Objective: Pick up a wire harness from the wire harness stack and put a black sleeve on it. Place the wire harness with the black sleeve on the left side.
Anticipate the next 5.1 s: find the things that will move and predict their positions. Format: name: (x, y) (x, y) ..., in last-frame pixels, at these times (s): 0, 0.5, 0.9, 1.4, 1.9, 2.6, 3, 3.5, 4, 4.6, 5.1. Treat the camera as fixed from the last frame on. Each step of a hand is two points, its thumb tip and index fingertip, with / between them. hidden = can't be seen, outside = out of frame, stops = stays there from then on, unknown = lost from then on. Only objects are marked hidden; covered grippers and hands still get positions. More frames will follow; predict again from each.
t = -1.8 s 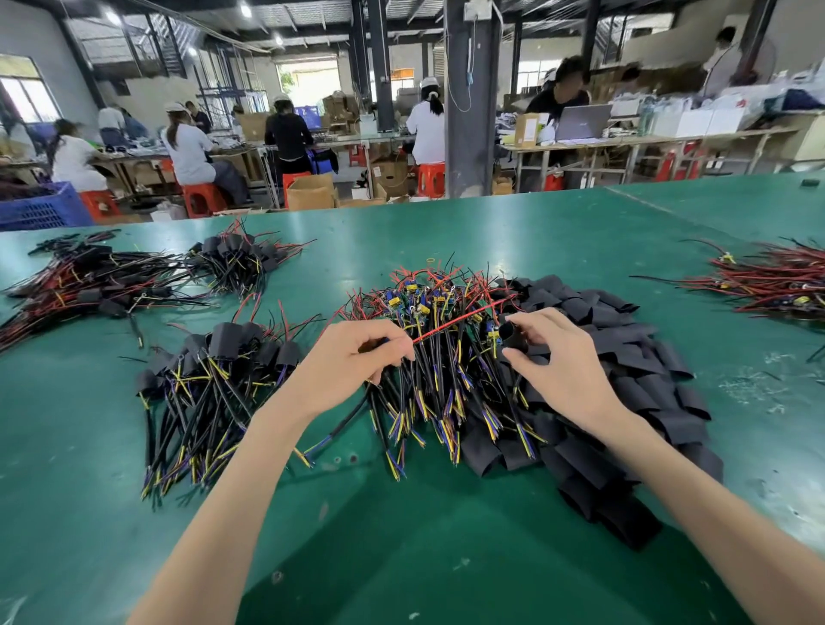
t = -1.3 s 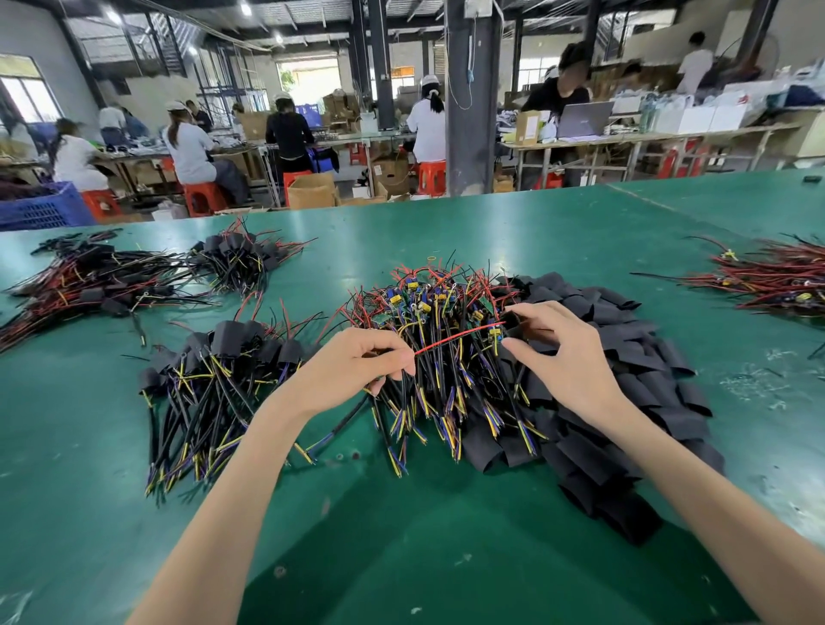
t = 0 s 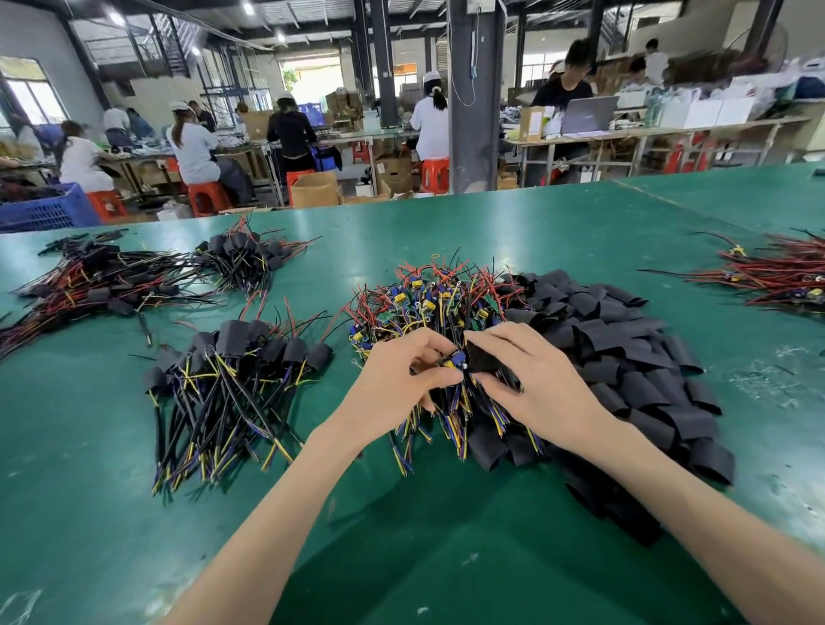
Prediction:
wire harness with small circuit board: (454, 361) (456, 363) (457, 370) (456, 369) (459, 371) (249, 315) (236, 348) hidden hidden hidden hidden
black sleeve: (482, 358) (483, 364) (481, 370) (471, 367) (471, 371) (256, 302) (241, 335) hidden hidden hidden hidden
wire harness with small circuit board: hidden hidden hidden hidden hidden hidden hidden hidden (365, 340) (364, 340) (351, 306)
left hand: (456, 373)/(458, 357) (450, 374)/(452, 361) (452, 378)/(457, 357) (442, 370)/(448, 341) (453, 372)/(452, 353) (242, 319)/(242, 294) (253, 352)/(259, 331) (374, 331)/(366, 332) (367, 336)/(370, 338) (370, 322)/(375, 317) (356, 280)/(361, 283)
right hand: (482, 373)/(471, 334) (482, 376)/(474, 352) (478, 383)/(472, 359) (472, 379)/(466, 357) (471, 383)/(463, 359) (530, 341)/(525, 318) (564, 337)/(551, 323) (570, 338)/(553, 329) (566, 351)/(551, 329) (545, 353)/(555, 338) (545, 344)/(556, 324)

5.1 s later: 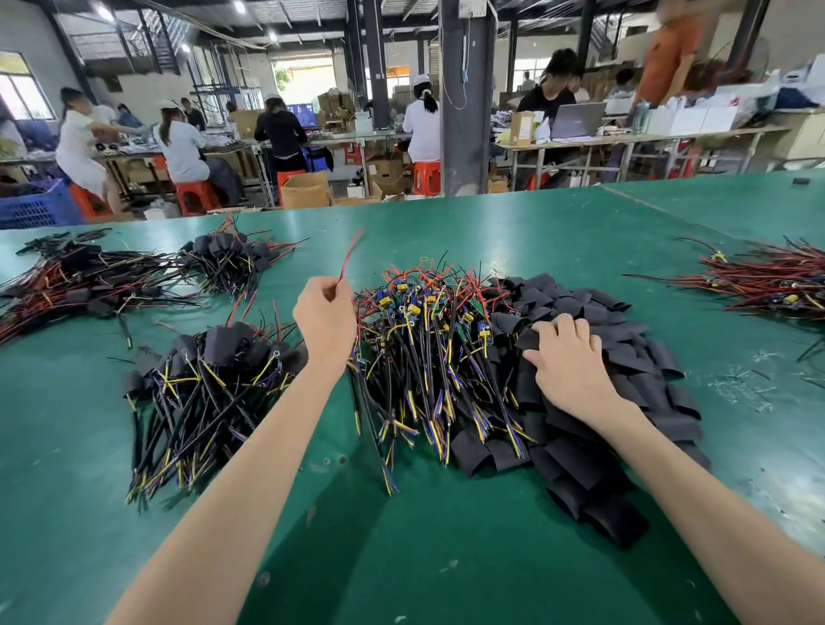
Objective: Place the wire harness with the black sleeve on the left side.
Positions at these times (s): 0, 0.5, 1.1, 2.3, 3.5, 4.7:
wire harness with small circuit board: (335, 309) (345, 240) (363, 349) (376, 363) (380, 374) (411, 375)
black sleeve: (530, 340) (520, 325) (494, 339) (487, 343) (486, 343) (450, 367)
left hand: (340, 283)/(345, 286) (375, 213)/(383, 220) (391, 331)/(395, 332) (397, 345)/(400, 343) (401, 353)/(405, 355) (426, 390)/(428, 333)
right hand: (529, 348)/(540, 329) (514, 341)/(530, 319) (489, 355)/(489, 328) (479, 358)/(478, 328) (477, 357)/(480, 324) (452, 377)/(455, 347)

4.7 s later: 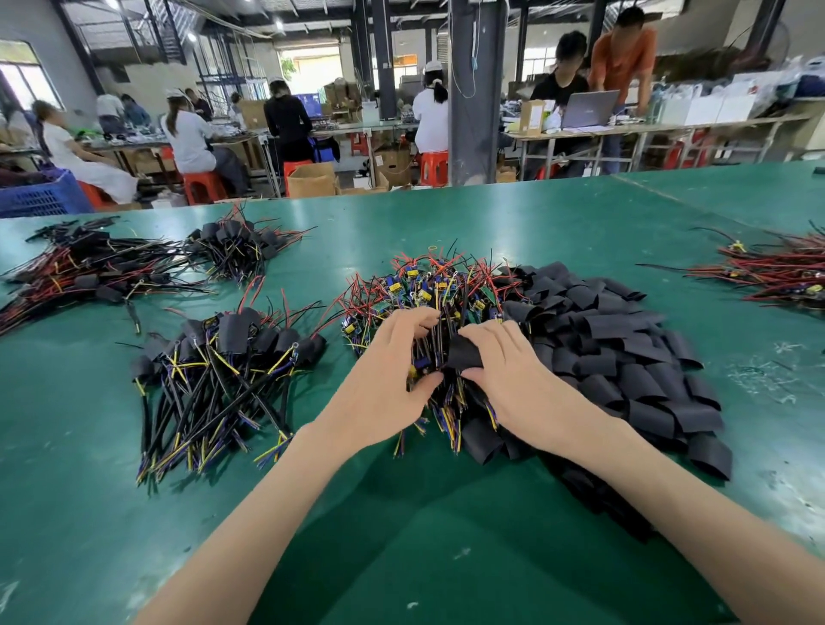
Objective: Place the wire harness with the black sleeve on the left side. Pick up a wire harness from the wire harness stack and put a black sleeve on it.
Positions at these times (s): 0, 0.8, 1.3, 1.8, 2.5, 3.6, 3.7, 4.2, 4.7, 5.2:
wire harness with small circuit board: (423, 361) (438, 345) (438, 352) (439, 361) (446, 350) (247, 284) (220, 306) (214, 324) stops
black sleeve: (463, 353) (471, 345) (472, 351) (464, 361) (468, 351) (265, 270) (229, 294) (220, 308) stops
left hand: (438, 376)/(441, 317) (437, 360)/(429, 353) (437, 362)/(428, 350) (441, 365)/(433, 351) (436, 356)/(434, 323) (241, 292)/(231, 277) (216, 312)/(201, 287) (323, 334)/(338, 330) (292, 347)/(291, 330) (362, 315)/(352, 314)
right hand: (465, 363)/(467, 333) (474, 359)/(467, 328) (474, 362)/(463, 330) (465, 368)/(457, 340) (472, 366)/(465, 335) (602, 346)/(591, 320) (599, 341)/(601, 330) (573, 336)/(587, 326) (562, 336)/(576, 332) (551, 331)/(562, 321)

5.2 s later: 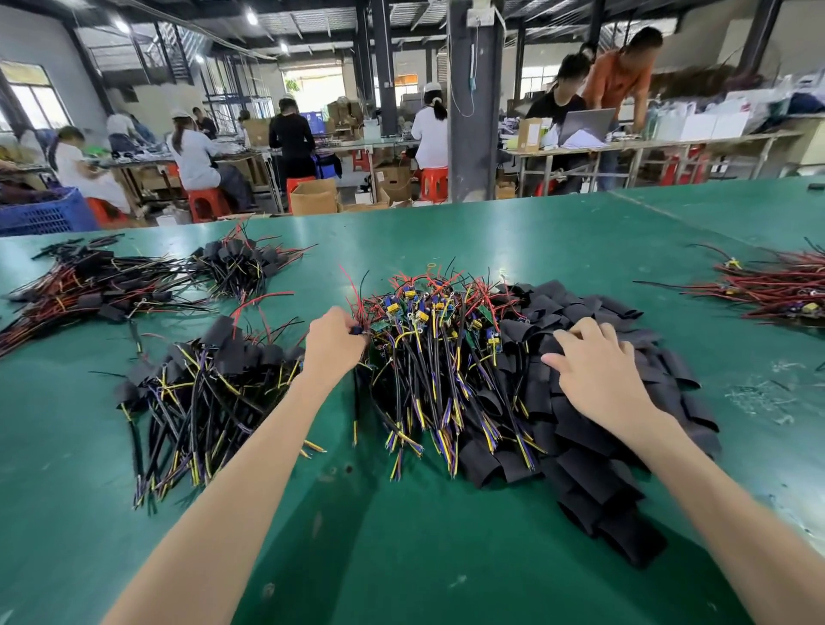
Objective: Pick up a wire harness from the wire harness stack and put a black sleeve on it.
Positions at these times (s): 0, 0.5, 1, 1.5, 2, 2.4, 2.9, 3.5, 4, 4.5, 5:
wire harness with small circuit board: (356, 331) (348, 306) (327, 245) (352, 351) (364, 364) (362, 360) (365, 368) (361, 362) (373, 365) (387, 382) (395, 378)
black sleeve: hidden (549, 342) (536, 332) (501, 357) (495, 350) (497, 353) (500, 338) (508, 336) (500, 350) (487, 375) (502, 358)
left hand: (360, 335)/(350, 334) (359, 304)/(352, 301) (349, 220)/(364, 204) (378, 332)/(383, 334) (390, 347)/(395, 348) (386, 343)/(392, 342) (391, 354)/(398, 356) (383, 360)/(388, 359) (390, 366)/(395, 361) (412, 379)/(400, 381) (424, 364)/(437, 367)
right hand: (548, 352)/(558, 341) (542, 349)/(554, 333) (525, 348)/(542, 327) (484, 376)/(493, 345) (481, 367)/(490, 336) (484, 373)/(491, 341) (487, 355)/(495, 324) (495, 355)/(500, 320) (493, 371)/(491, 334) (475, 388)/(479, 361) (490, 372)/(487, 336)

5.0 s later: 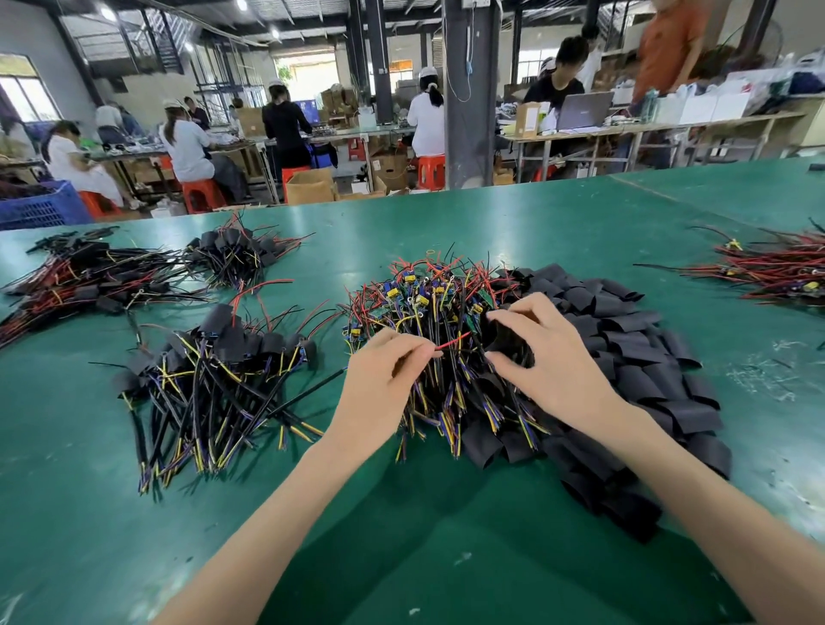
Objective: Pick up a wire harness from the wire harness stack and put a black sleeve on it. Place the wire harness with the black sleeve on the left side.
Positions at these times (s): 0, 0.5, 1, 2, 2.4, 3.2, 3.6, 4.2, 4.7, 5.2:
wire harness with small circuit board: (397, 362) (398, 358) (412, 368) (418, 354) (435, 360) (444, 376) (442, 377) (277, 302) (221, 346) (283, 364)
black sleeve: (504, 340) (488, 349) (483, 354) (500, 348) (473, 362) (455, 376) (452, 376) (296, 286) (235, 339) (292, 357)
left hand: (426, 347)/(439, 350) (425, 344)/(432, 343) (439, 361)/(443, 358) (399, 357)/(405, 365) (415, 358)/(419, 372) (432, 375)/(431, 387) (430, 374)/(430, 382) (273, 297)/(269, 298) (213, 352)/(225, 326) (297, 368)/(298, 356)
right hand: (492, 355)/(489, 318) (476, 369)/(474, 329) (474, 372)/(470, 337) (488, 361)/(488, 332) (465, 377)/(483, 361) (454, 393)/(470, 388) (453, 390)/(468, 387) (545, 346)/(544, 338) (524, 384)/(528, 354) (540, 347)/(533, 335)

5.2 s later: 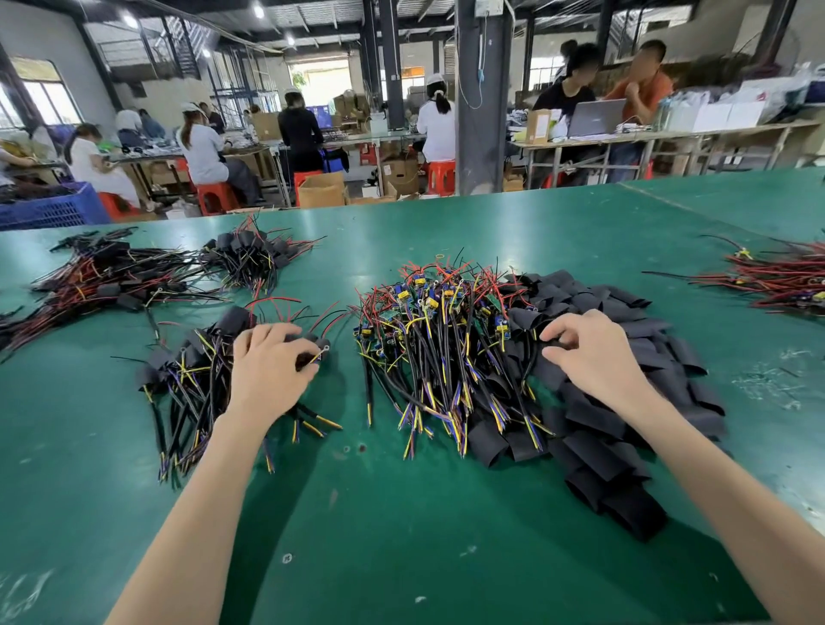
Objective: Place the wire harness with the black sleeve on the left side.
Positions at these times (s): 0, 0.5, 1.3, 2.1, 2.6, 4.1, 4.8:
wire harness with small circuit board: (297, 361) (288, 354) (265, 352) stops
black sleeve: (305, 354) (298, 347) (272, 339) stops
wire harness with small circuit board: hidden hidden (367, 335) (331, 313) (362, 324) (383, 354) (442, 358)
black sleeve: hidden hidden hidden (539, 340) (525, 332) (516, 335) (477, 357)
left hand: (309, 365)/(310, 354) (285, 362)/(298, 336) (377, 333)/(366, 326) (335, 295)/(334, 288) (390, 319)/(392, 328) (410, 347)/(411, 347) (434, 365)/(437, 342)
right hand: (547, 350)/(540, 338) (550, 388)/(534, 362) (541, 360)/(548, 344) (540, 347)/(544, 335) (518, 343)/(519, 317) (500, 352)/(496, 316) (470, 372)/(467, 336)

